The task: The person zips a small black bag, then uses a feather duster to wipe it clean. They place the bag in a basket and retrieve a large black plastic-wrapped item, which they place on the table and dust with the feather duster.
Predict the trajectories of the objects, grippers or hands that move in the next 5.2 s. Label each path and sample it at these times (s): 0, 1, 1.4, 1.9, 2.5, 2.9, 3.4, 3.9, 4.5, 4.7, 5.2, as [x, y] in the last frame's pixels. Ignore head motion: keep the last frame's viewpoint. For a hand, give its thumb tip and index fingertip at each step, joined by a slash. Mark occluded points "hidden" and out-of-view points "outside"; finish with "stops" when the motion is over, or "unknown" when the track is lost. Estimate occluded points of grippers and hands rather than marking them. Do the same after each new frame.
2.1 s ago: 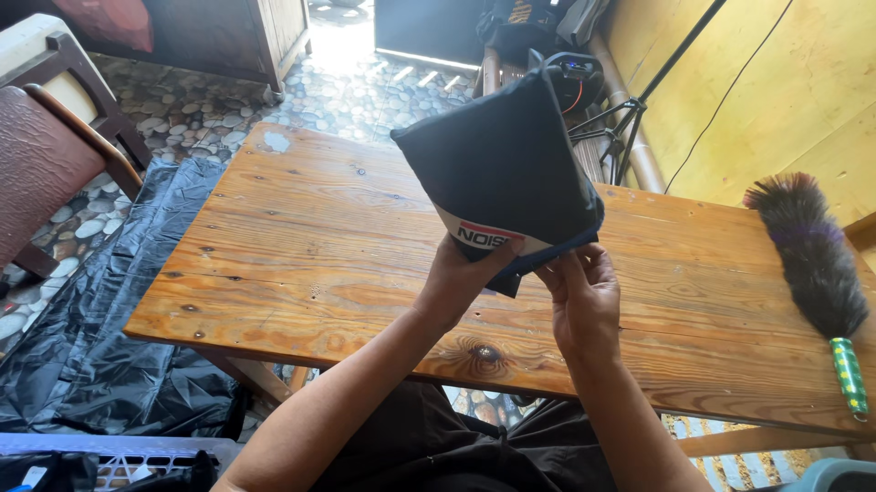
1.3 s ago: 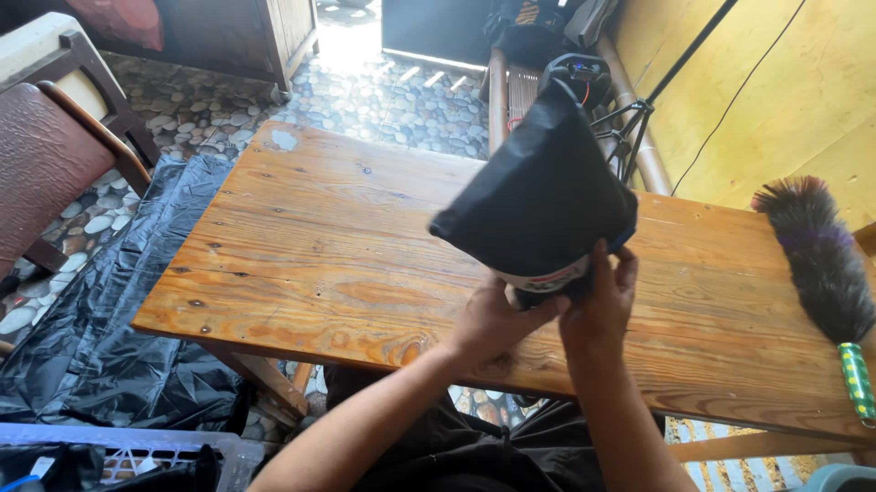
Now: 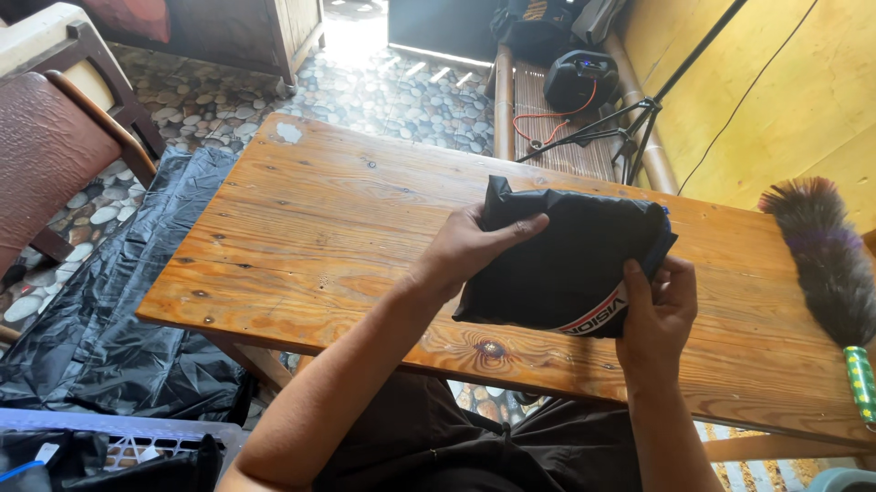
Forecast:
small black pouch with blue zipper: [564, 260] [546, 262] stops
left hand: [557, 227]/[535, 231] [530, 260]/[540, 230] [541, 236]/[530, 228] [544, 225]/[548, 206] [541, 231]/[544, 211] [541, 233]/[542, 198] [547, 230]/[550, 215] [545, 230]/[543, 221] [545, 227]/[541, 223] [545, 228]/[540, 226] [543, 232]/[537, 230]
right hand: [637, 270]/[648, 270] [575, 244]/[571, 219] [573, 249]/[568, 221] [575, 249]/[572, 206] [570, 251]/[556, 221] [570, 247]/[554, 225] [569, 246]/[554, 223] [570, 239]/[573, 181] [597, 252]/[596, 230] [600, 252]/[598, 238] [600, 236]/[602, 238]

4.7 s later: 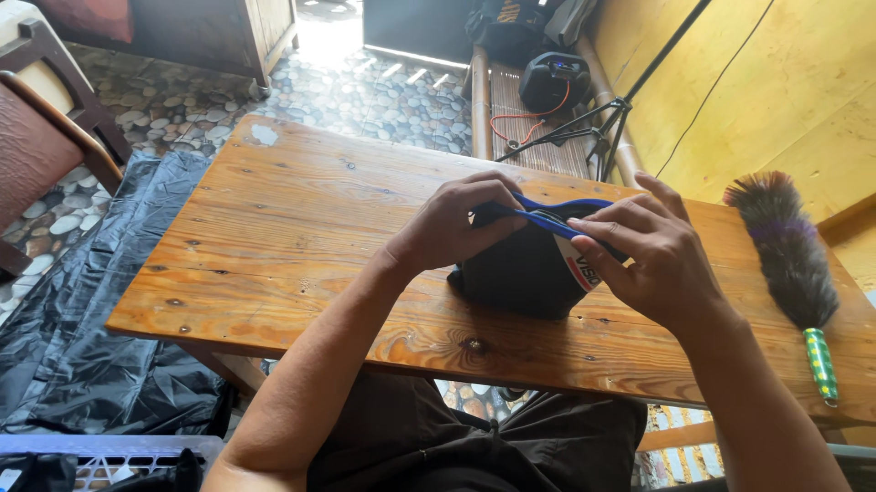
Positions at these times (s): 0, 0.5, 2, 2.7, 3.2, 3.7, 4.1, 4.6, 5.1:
small black pouch with blue zipper: [528, 261] [526, 258] [523, 257] [523, 261] [520, 262] [515, 261] [515, 262] [509, 262] [507, 263]
left hand: [524, 227]/[519, 225] [522, 231]/[516, 230] [528, 233]/[517, 173] [526, 228]/[525, 210] [525, 224]/[514, 227] [519, 230]/[505, 180] [525, 223]/[519, 207] [523, 227]/[515, 208] [524, 227]/[517, 201]
right hand: [577, 250]/[574, 236] [576, 234]/[579, 236] [555, 233]/[555, 216] [554, 233]/[555, 218] [542, 229]/[540, 207] [537, 228]/[537, 218] [540, 228]/[538, 217] [522, 225]/[508, 212] [519, 224]/[510, 214]

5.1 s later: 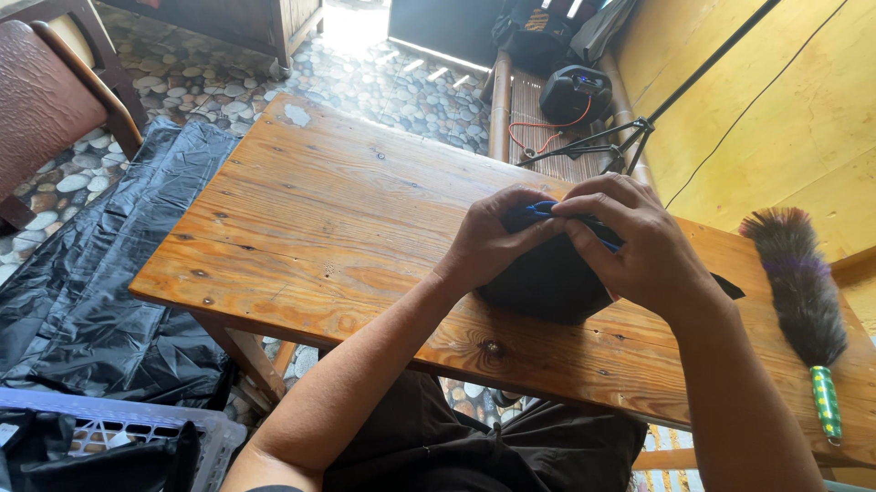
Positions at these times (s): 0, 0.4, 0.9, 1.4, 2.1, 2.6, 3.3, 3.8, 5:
small black pouch with blue zipper: [546, 269] [547, 270] [549, 270] [549, 273] [547, 272] [552, 269] [544, 256] [533, 252] [560, 269]
left hand: [565, 235]/[560, 209] [563, 234]/[558, 217] [561, 240]/[563, 217] [551, 236]/[549, 227] [547, 229]/[553, 227] [556, 233]/[560, 214] [542, 214]/[544, 199] [527, 206]/[531, 190] [565, 255]/[561, 246]
right hand: [567, 232]/[559, 221] [572, 240]/[564, 228] [579, 236]/[578, 211] [524, 238]/[529, 221] [526, 228]/[532, 224] [557, 220]/[550, 199] [592, 224]/[597, 199] [583, 260]/[586, 226] [592, 269]/[602, 242]

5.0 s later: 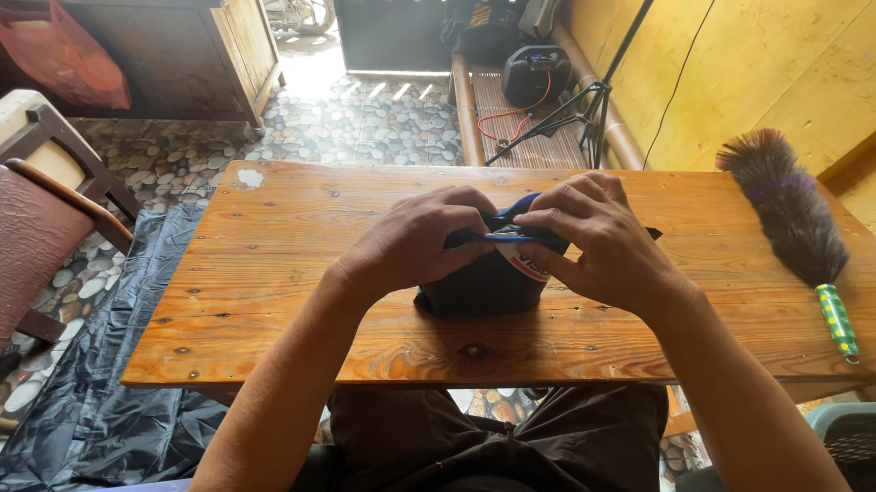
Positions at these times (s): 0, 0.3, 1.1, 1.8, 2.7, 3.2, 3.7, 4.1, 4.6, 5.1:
left hand: [489, 254]/[485, 246] [487, 252]/[486, 226] [499, 258]/[491, 247] [493, 252]/[484, 250] [489, 244]/[484, 242] [486, 246]/[492, 193] [487, 240]/[493, 205] [468, 237]/[469, 222] [459, 225]/[463, 217] [431, 224]/[446, 229]
right hand: [522, 260]/[524, 232] [521, 259]/[523, 242] [523, 252]/[525, 244] [518, 245]/[521, 243] [515, 244]/[519, 218] [516, 241]/[513, 227] [505, 247]/[500, 224] stops

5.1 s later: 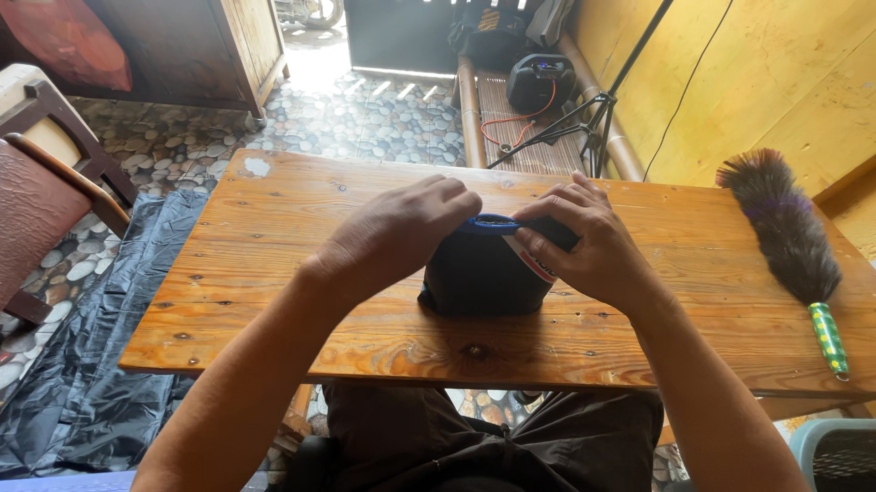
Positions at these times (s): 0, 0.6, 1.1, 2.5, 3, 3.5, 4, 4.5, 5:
left hand: [447, 221]/[463, 227] [457, 221]/[477, 224] [459, 228]/[458, 183] [494, 250]/[484, 246] [498, 245]/[494, 223] [497, 247]/[490, 230] [497, 256]/[491, 239] [487, 250]/[477, 237] [492, 246]/[480, 226]
right hand: [518, 246]/[515, 225] [519, 246]/[516, 225] [521, 248]/[516, 228] [509, 252]/[508, 230] [509, 248]/[506, 228] [508, 253]/[504, 229] [458, 255]/[457, 233] [468, 229]/[459, 219] [476, 224]/[473, 216]

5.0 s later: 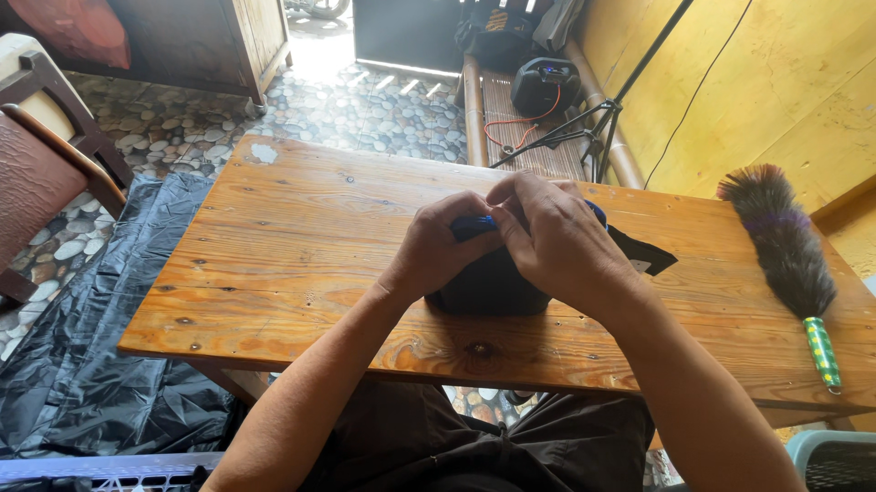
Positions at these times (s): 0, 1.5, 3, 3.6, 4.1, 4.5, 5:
left hand: [507, 245]/[495, 225] [508, 248]/[502, 208] [511, 247]/[487, 248] [500, 247]/[504, 222] [514, 257]/[514, 233] [512, 248]/[510, 237] [461, 242]/[469, 227]
right hand: [497, 222]/[494, 213] [527, 239]/[526, 225] [531, 246]/[530, 228] [525, 245]/[520, 229] [525, 245]/[520, 229] [524, 248]/[520, 226] [523, 241]/[519, 227]

